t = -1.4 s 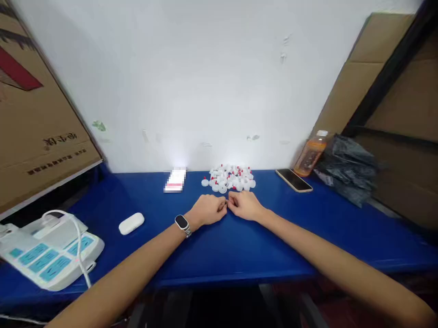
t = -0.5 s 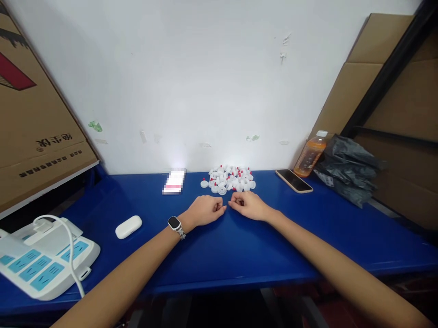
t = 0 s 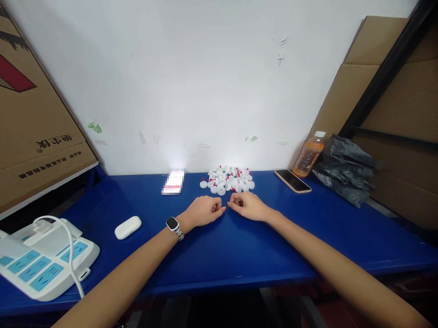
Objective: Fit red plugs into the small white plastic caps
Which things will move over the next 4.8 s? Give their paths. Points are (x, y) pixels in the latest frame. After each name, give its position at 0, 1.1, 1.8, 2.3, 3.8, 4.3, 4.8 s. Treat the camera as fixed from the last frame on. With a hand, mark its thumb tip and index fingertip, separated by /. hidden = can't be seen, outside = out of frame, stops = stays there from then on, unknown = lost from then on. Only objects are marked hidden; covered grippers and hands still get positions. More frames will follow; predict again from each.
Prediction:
white plastic nozzle cap: (221, 191) (221, 191) (221, 191) (222, 191) (220, 195) (215, 199) (219, 198)
left hand: (225, 209)/(216, 213) (226, 209)/(216, 213) (223, 198)/(221, 192) (225, 194)/(220, 188) (219, 191)/(222, 199) (221, 203)/(220, 197) (223, 197)/(223, 194)
right hand: (230, 204)/(234, 209) (230, 205)/(234, 208) (230, 204)/(233, 208) (231, 204)/(234, 208) (230, 180)/(232, 195) (226, 201)/(224, 201) (227, 201)/(223, 199)

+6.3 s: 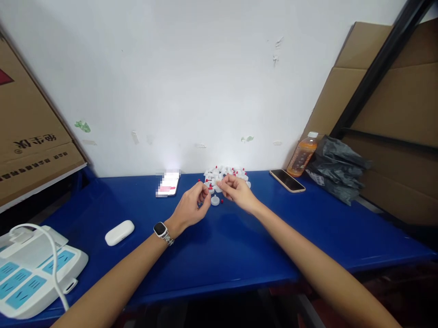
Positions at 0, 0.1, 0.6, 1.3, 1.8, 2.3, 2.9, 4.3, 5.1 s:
white plastic nozzle cap: (217, 187) (219, 191) (219, 198) (236, 181) (227, 191) (226, 197) (226, 197) (224, 194) (222, 194)
left hand: (211, 195)/(208, 197) (213, 197)/(210, 197) (217, 197)/(216, 202) (204, 178)/(204, 190) (209, 194)/(209, 193) (210, 198)/(213, 198) (213, 193)/(215, 191) (210, 197)/(210, 190) (207, 188)/(205, 175)
right hand: (217, 182)/(224, 187) (219, 185)/(225, 191) (219, 188)/(222, 200) (231, 182)/(230, 186) (223, 192)/(226, 188) (224, 193)/(224, 196) (227, 191)/(224, 190) (218, 193)/(218, 190) (216, 171)/(222, 179)

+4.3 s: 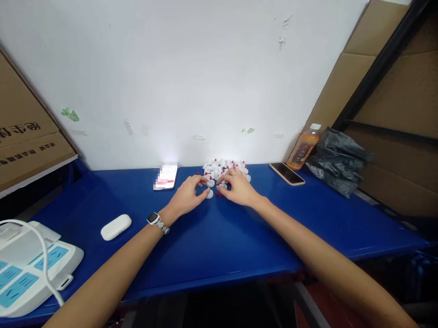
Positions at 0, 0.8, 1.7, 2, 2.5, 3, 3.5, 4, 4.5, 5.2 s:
white plastic nozzle cap: hidden (216, 168) (209, 181) (195, 173) (196, 177) (203, 179) (207, 185) (207, 186) (207, 186) hidden
white plastic nozzle cap: hidden hidden hidden hidden hidden hidden hidden (204, 175) (210, 178) (213, 188)
left hand: (209, 191)/(209, 183) (207, 181)/(205, 168) (206, 174)/(210, 187) (201, 174)/(202, 173) (201, 179)/(198, 176) (209, 182)/(207, 179) (211, 186)/(210, 183) (201, 182)/(201, 182) (217, 188)/(211, 173) (219, 191)/(215, 193)
right hand: (218, 186)/(218, 183) (216, 164)/(222, 171) (223, 176)/(225, 189) (225, 178)/(223, 183) (209, 188)/(215, 190) (222, 175)/(221, 180) (219, 176)/(218, 178) (204, 170)/(204, 172) (215, 171)/(216, 174) (216, 180)/(222, 190)

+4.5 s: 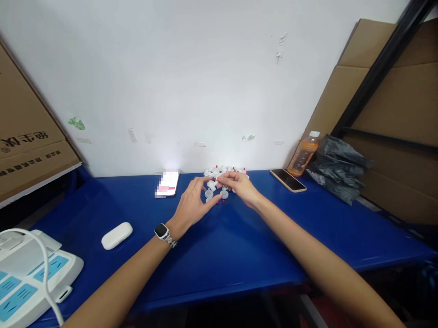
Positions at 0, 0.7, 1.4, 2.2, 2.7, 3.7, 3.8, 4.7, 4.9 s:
white plastic nozzle cap: (211, 186) (215, 196) (212, 196) (205, 194) (203, 189) (208, 194) stops
white plastic nozzle cap: hidden hidden hidden hidden hidden (209, 183) (209, 184) (210, 190) (209, 193)
left hand: (219, 196)/(212, 181) (221, 199)/(216, 200) (218, 199)/(214, 201) (215, 195)/(214, 194) (212, 192)/(210, 186) (206, 191)/(204, 185) (205, 190)/(204, 185) (213, 195)/(209, 185) (214, 197)/(213, 190)
right hand: (217, 178)/(217, 182) (217, 188)/(224, 198) (214, 188)/(218, 201) (221, 193)/(217, 192) (215, 197)/(217, 196) (216, 185)/(213, 188) (214, 184)/(213, 185) (212, 181)/(219, 188) (213, 188)/(221, 197)

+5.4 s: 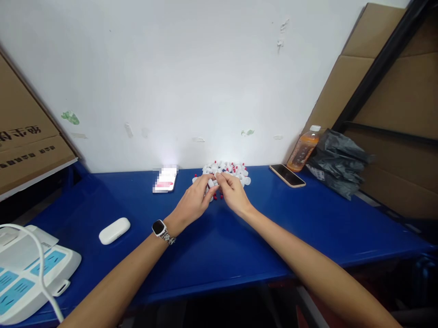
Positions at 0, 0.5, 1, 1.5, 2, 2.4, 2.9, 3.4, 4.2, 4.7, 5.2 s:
white plastic nozzle cap: (211, 183) (197, 178) (204, 186) (204, 184) (206, 190) stops
white plastic nozzle cap: (195, 179) (195, 179) (195, 179) (195, 179) (195, 179) (195, 179) (195, 179) (195, 179) (195, 179) (192, 177) (204, 190)
small red plug: hidden hidden hidden (212, 204) (215, 213) (217, 206) (220, 198) stops
left hand: (217, 186)/(218, 179) (204, 181)/(204, 175) (209, 190)/(208, 182) (210, 188)/(203, 179) (215, 211)/(204, 203) (216, 206)/(205, 208) (215, 198)/(209, 201) (218, 201)/(212, 201) (194, 194)/(189, 195) (192, 183)/(186, 181) (209, 193)/(207, 196)
right hand: (216, 173)/(219, 187) (228, 171)/(229, 182) (215, 192)/(214, 190) (206, 181)/(208, 180) (209, 173)/(208, 174) (209, 172)/(208, 171) (239, 192)/(238, 190) (225, 193)/(224, 194) (202, 176)/(205, 176) (193, 170)/(199, 174) (206, 183)/(212, 193)

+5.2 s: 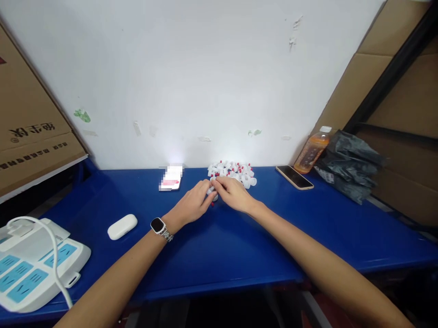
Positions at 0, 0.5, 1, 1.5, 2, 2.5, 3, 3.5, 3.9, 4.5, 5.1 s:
white plastic nozzle cap: (211, 190) (200, 187) (197, 194) (193, 194) (200, 194) (219, 178) (211, 188) (209, 188) (215, 190) (214, 188) hidden
small red plug: (227, 198) (227, 198) (225, 200) (224, 209) hidden hidden hidden hidden hidden hidden hidden
left hand: (216, 192)/(214, 196) (206, 186)/(203, 193) (204, 199)/(200, 199) (198, 199)/(194, 199) (204, 199)/(201, 200) (225, 182)/(221, 184) (219, 189)/(219, 190) (216, 191)/(218, 190) (221, 196)/(219, 186) (223, 197)/(219, 182) (219, 183)/(221, 179)
right hand: (214, 182)/(219, 193) (227, 180)/(231, 189) (223, 192)/(219, 188) (225, 190)/(226, 193) (228, 201)/(223, 200) (232, 177)/(231, 178) (235, 200)/(231, 196) (231, 195)/(229, 195) (227, 187)/(222, 182) (227, 195)/(226, 197) (253, 180)/(249, 179)

